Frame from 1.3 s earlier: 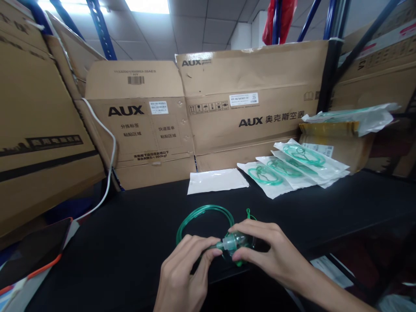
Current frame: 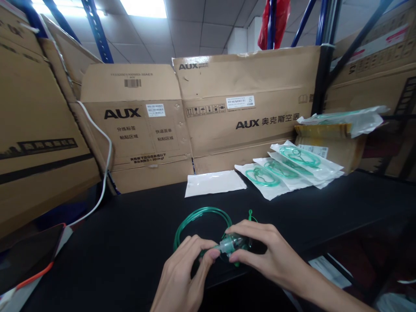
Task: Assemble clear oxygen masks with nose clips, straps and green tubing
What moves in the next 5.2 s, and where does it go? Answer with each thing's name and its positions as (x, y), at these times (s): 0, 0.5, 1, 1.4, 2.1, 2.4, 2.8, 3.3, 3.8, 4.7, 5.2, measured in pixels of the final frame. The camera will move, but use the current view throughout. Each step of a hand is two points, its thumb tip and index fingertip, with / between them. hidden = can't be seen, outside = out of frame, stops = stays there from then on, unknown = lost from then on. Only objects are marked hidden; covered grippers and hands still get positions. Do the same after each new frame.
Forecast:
coiled green tubing: (203, 231) (203, 232) (203, 232) (204, 231) (203, 232) (203, 232) (204, 232) (203, 232) (204, 232) (212, 227) (212, 229)
clear oxygen mask with green strap: (235, 244) (235, 243) (235, 241) (236, 243) (235, 243) (235, 241) (234, 245) (234, 246) (236, 243) (246, 232) (247, 236)
left hand: (214, 251)/(217, 253) (215, 252)/(220, 251) (216, 252)/(217, 244) (211, 256)/(218, 252) (214, 252)/(218, 251) (213, 249)/(219, 248) (214, 253)/(218, 256) (213, 254)/(218, 258) (215, 255)/(222, 246) (220, 230)/(227, 232) (218, 237)/(227, 240)
right hand: (226, 260)/(223, 241) (227, 256)/(225, 241) (226, 256)/(226, 238) (227, 262)/(225, 245) (228, 261)/(224, 238) (230, 259)/(225, 236) (230, 263)/(223, 238) (228, 266)/(221, 239) (228, 260)/(225, 240) (236, 231)/(238, 238) (233, 240)/(234, 240)

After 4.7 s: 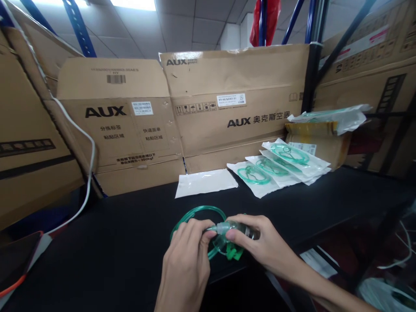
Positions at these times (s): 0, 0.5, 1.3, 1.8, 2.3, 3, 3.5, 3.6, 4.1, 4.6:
coiled green tubing: (199, 230) (199, 231) (198, 227) (201, 226) (202, 227) (202, 227) (204, 230) (203, 230) (202, 227) (207, 235)
clear oxygen mask with green strap: (234, 232) (235, 237) (227, 233) (226, 238) (227, 236) (232, 236) (230, 239) (229, 239) (230, 218) (225, 213)
left hand: (207, 232)/(214, 234) (206, 239)/(215, 242) (208, 238)/(210, 250) (209, 240)/(208, 257) (209, 239)/(211, 250) (209, 241)/(215, 243) (207, 242)/(213, 250) (208, 242)/(212, 250) (210, 250)/(214, 240) (209, 250)/(219, 242)
right hand: (223, 232)/(226, 239) (220, 241)/(222, 241) (219, 248)/(216, 230) (218, 255)/(213, 236) (218, 248)/(215, 238) (221, 240)/(223, 242) (219, 244)/(218, 241) (220, 248)/(216, 238) (237, 230)/(221, 225) (247, 223)/(228, 221)

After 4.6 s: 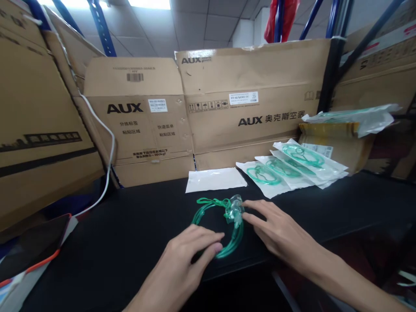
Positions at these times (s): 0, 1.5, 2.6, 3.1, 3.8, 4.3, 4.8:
coiled green tubing: (217, 229) (214, 229) (231, 245) (243, 243) (260, 241) (276, 226) (249, 241)
clear oxygen mask with green strap: (235, 209) (234, 211) (242, 218) (249, 216) (257, 213) (267, 206) (243, 219)
white and clear packaging pouch: (215, 179) (215, 179) (215, 179) (215, 179) (206, 195) (205, 200) (204, 206)
left hand: (219, 243)/(229, 236) (186, 198)/(187, 204) (231, 284)/(242, 281) (232, 191)/(234, 193) (228, 211)/(220, 203) unknown
right hand: (257, 220)/(238, 217) (233, 233)/(223, 220) unknown

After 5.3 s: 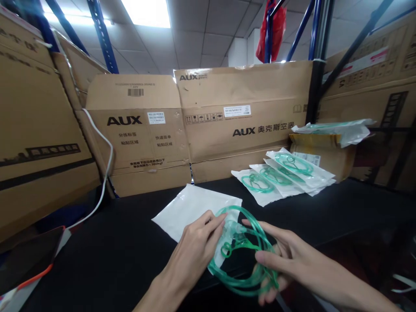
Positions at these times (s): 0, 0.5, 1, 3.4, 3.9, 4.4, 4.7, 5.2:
coiled green tubing: (239, 250) (234, 234) (216, 230) (263, 174) stops
clear oxygen mask with green strap: (232, 236) (231, 226) (217, 221) (265, 172) stops
white and clear packaging pouch: (196, 218) (199, 222) (213, 230) (266, 177) stops
white and clear packaging pouch: hidden hidden hidden (336, 194) (294, 175) (197, 221) (207, 222) (213, 219)
coiled green tubing: hidden hidden hidden (331, 192) (295, 177) (196, 218) (199, 218) (204, 216)
clear oxygen mask: hidden hidden hidden hidden hidden (207, 221) (212, 222) (217, 220)
left hand: (223, 224)/(232, 219) (222, 226)/(232, 220) (240, 241)/(251, 230) unknown
right hand: (253, 253)/(242, 222) (250, 228)/(242, 220) (237, 241)/(225, 222) (317, 193)/(317, 180) (299, 190)/(290, 166) (232, 220)/(227, 212) (247, 226)/(240, 225) (232, 233)/(217, 212)

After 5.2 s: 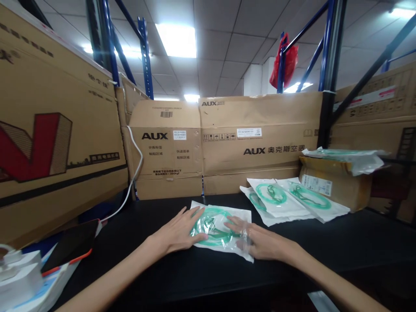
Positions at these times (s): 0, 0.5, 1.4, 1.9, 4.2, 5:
white and clear packaging pouch: (221, 230) (233, 229) (228, 200) stops
coiled green tubing: (213, 226) (231, 228) (243, 246) (214, 236) hidden (182, 205)
clear oxygen mask: (224, 231) (244, 233) (240, 223) (229, 225) hidden hidden
green elastic strap: (212, 227) (225, 227) (244, 249) (210, 227) hidden hidden
left hand: (210, 237)/(206, 209) (218, 235)/(214, 209) (227, 204)/(226, 198) (234, 254)/(224, 243) unknown
right hand: (237, 246)/(225, 224) (263, 247)/(251, 235) (264, 289)/(252, 262) (251, 241)/(237, 231) unknown

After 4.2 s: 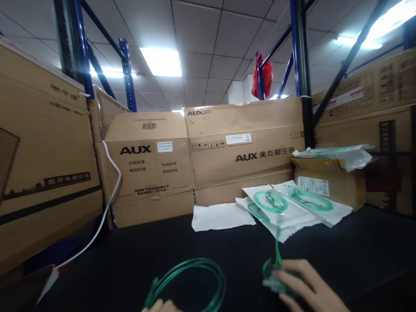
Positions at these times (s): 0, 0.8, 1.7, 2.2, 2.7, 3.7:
coiled green tubing: hidden (171, 230) (179, 226) stops
clear oxygen mask: hidden hidden (257, 295) outside (261, 311) (264, 289)
green elastic strap: hidden hidden (242, 293) outside outside (140, 287)

